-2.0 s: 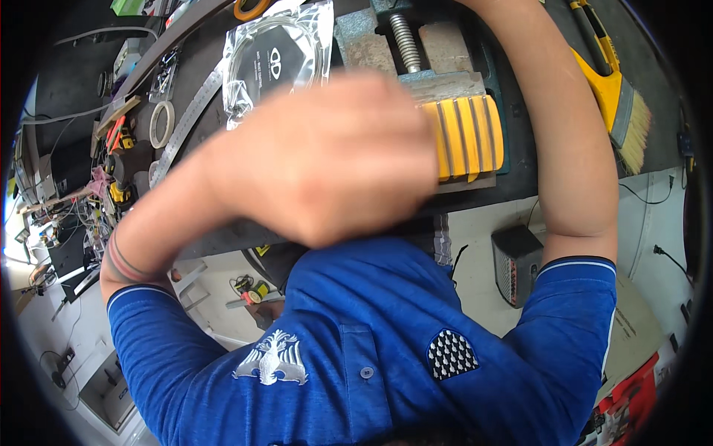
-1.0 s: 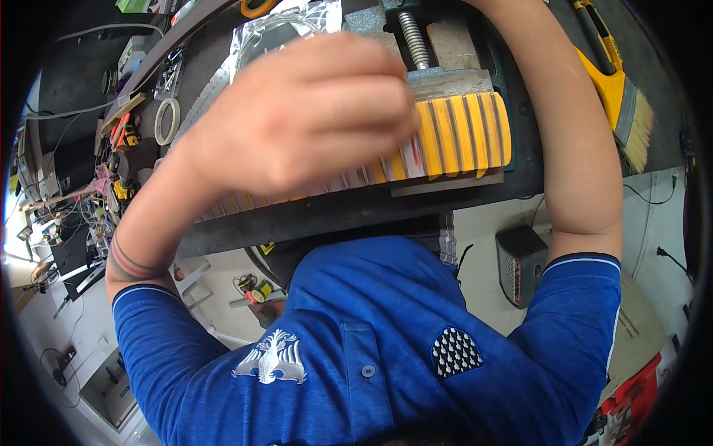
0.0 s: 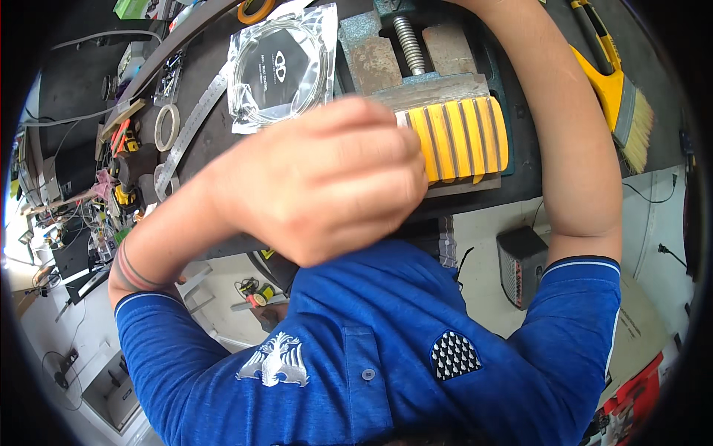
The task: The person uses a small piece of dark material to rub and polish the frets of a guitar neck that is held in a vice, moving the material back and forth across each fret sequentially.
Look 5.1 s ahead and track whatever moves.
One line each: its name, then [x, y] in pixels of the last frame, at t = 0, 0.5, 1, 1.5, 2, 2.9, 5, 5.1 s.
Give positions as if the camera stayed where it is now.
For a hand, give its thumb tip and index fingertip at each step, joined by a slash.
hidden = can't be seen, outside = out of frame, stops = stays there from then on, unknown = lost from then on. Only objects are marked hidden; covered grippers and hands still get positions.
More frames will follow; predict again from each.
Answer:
left hand: [356, 170]/[409, 142] [364, 159]/[413, 127] [376, 187]/[404, 164] outside outside outside [356, 199]/[387, 179] [366, 181]/[393, 163]

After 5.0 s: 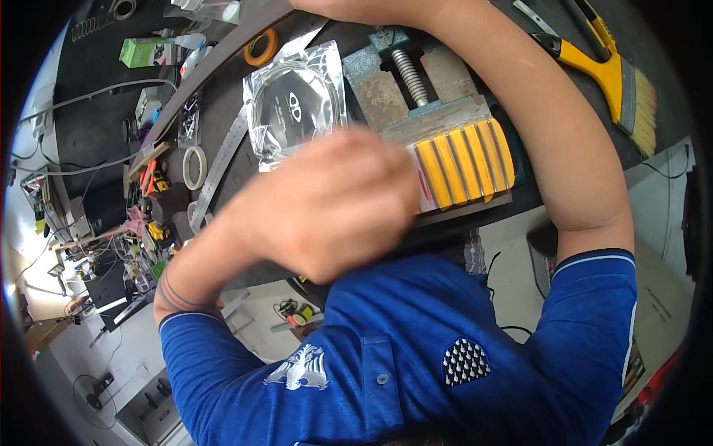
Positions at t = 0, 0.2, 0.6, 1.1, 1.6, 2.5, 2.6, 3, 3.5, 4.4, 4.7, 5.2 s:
left hand: [382, 230]/[408, 210] [389, 215]/[412, 196] [383, 239]/[407, 215] [391, 233]/[409, 210] [379, 218]/[402, 193] [391, 236]/[408, 195] [388, 241]/[412, 209] [377, 205]/[407, 171] [387, 226]/[410, 199] [391, 228]/[414, 207] [393, 222]/[415, 202] [392, 209]/[411, 194]

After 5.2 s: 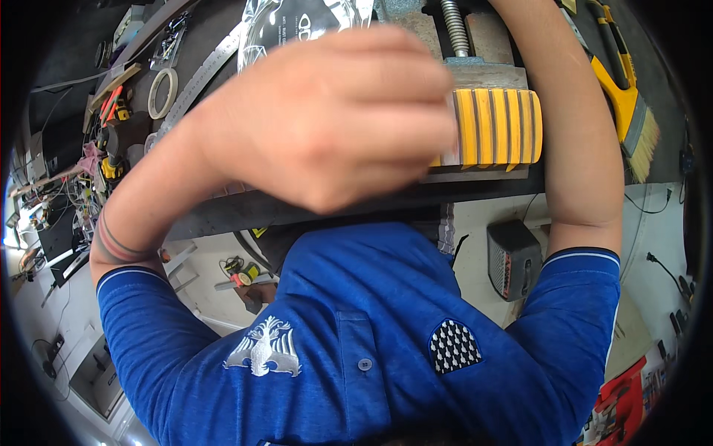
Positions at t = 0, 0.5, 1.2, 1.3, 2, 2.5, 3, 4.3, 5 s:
left hand: [396, 157]/[426, 142] [363, 123]/[415, 91] [375, 177]/[400, 158] [368, 157]/[398, 141] [377, 155]/[402, 144] [378, 145]/[394, 131] [364, 174]/[398, 154] [368, 172]/[395, 149] unknown

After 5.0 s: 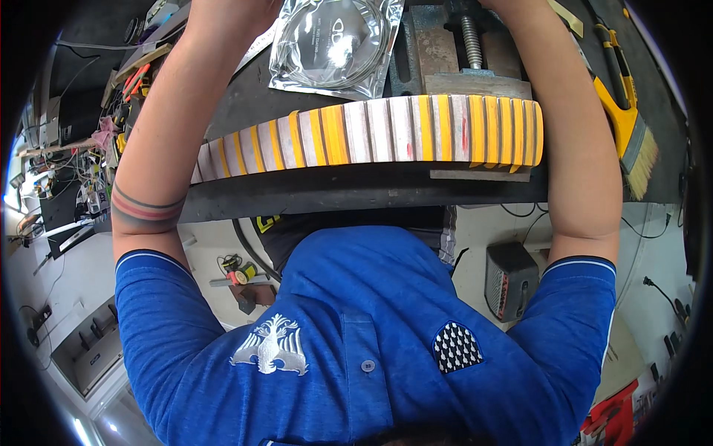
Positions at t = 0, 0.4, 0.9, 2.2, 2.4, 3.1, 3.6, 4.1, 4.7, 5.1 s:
left hand: outside outside outside [357, 30]/[388, 8] [378, 145]/[408, 133] [376, 149]/[397, 142] [380, 159]/[399, 152] [373, 176]/[398, 165] [383, 170]/[403, 155] [364, 160]/[405, 138]

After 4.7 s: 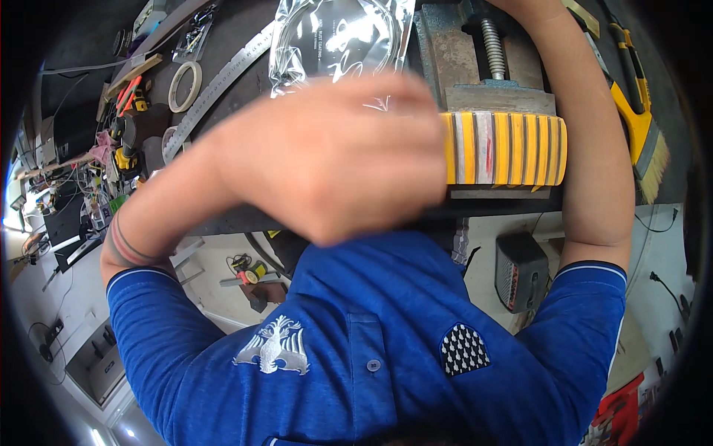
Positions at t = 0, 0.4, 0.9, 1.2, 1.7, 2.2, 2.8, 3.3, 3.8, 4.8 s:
left hand: [398, 190]/[419, 175] [377, 179]/[421, 156] [381, 203]/[413, 185] [377, 194]/[408, 172] [379, 207]/[404, 185] [385, 203]/[411, 182] [382, 201]/[418, 180] [351, 137]/[403, 102] [365, 187]/[396, 165] [360, 192]/[390, 169]

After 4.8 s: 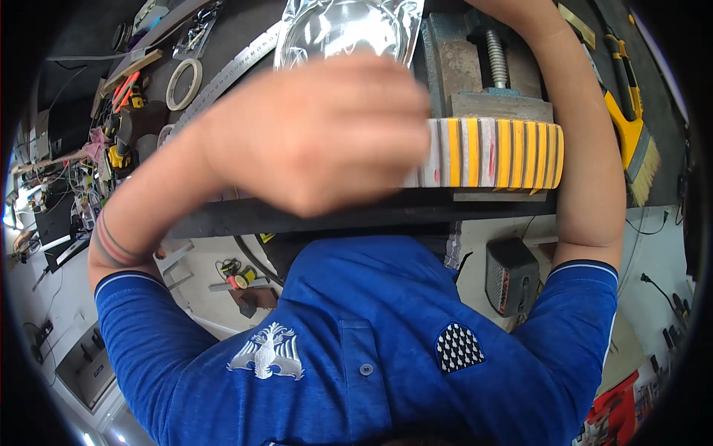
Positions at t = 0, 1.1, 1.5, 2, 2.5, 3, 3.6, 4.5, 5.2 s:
small dark piece of sandpaper: hidden hidden hidden hidden hidden hidden [349, 234] [304, 256] [330, 286]
left hand: [364, 195]/[396, 173] [369, 201]/[396, 177] [374, 221]/[392, 195] [375, 207]/[390, 184] [380, 199]/[399, 177] [355, 122]/[388, 99] [328, 238]/[335, 230] [307, 257]/[302, 253] [326, 293]/[325, 288]
right hand: outside outside outside outside outside outside [449, 182]/[431, 157] [309, 265]/[305, 265] [334, 287]/[336, 286]

